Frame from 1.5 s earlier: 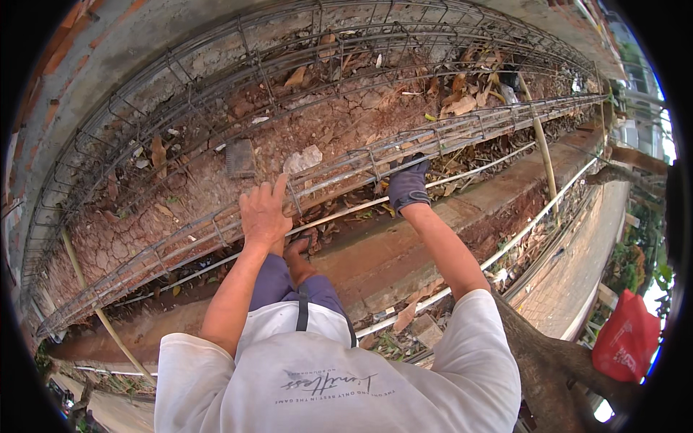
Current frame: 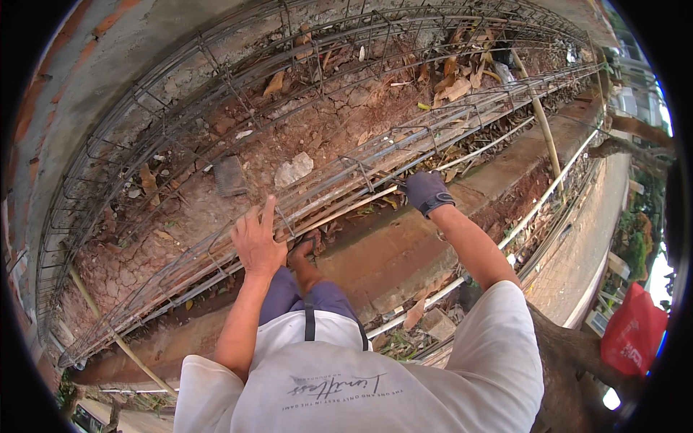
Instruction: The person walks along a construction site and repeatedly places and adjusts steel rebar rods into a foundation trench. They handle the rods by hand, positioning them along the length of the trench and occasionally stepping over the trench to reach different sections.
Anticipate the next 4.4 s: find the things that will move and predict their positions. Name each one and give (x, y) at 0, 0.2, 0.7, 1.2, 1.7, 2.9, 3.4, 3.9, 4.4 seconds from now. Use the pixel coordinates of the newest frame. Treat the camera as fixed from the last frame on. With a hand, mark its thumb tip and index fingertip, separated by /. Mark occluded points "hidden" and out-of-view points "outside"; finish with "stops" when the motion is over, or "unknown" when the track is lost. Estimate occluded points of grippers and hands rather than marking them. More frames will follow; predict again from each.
metal tie-wire pliers: (396, 187) (397, 185) (382, 189) (380, 180) (371, 175) (368, 171) (373, 170) (370, 175) (375, 170)
left hand: (280, 234)/(273, 204) (355, 257)/(354, 235) (305, 242)/(291, 204) (272, 225)/(269, 193) stops
right hand: (409, 190)/(413, 188) (405, 191)/(413, 192) (399, 211)/(407, 205) (395, 197)/(400, 196) (400, 213)/(404, 206) (389, 199)/(397, 200) (395, 193)/(398, 185) (396, 209)/(401, 199) (398, 185)/(400, 182)

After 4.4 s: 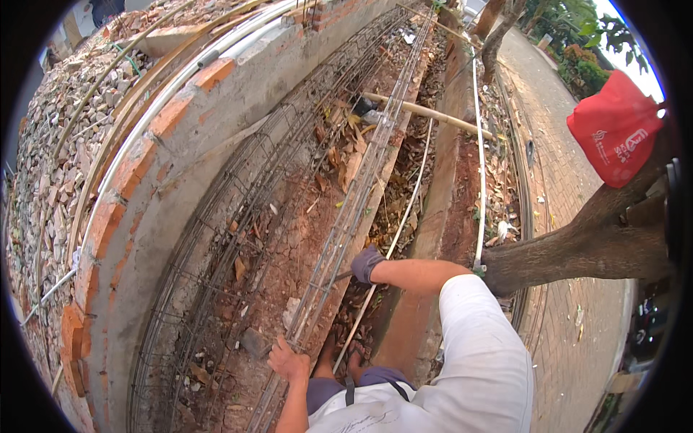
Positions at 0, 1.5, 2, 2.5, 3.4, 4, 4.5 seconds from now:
metal tie-wire pliers: (342, 276) (461, 429) (495, 412) hidden hidden hidden (614, 294)
left hand: (296, 355)/(279, 337) (544, 166)/(555, 145) unknown
right hand: (364, 272)/(365, 269) (443, 431)/(436, 431) (481, 422)/(470, 427) (497, 354)/(503, 354) (531, 399)/(527, 402) (602, 344)/(600, 346) (617, 291)/(615, 292)

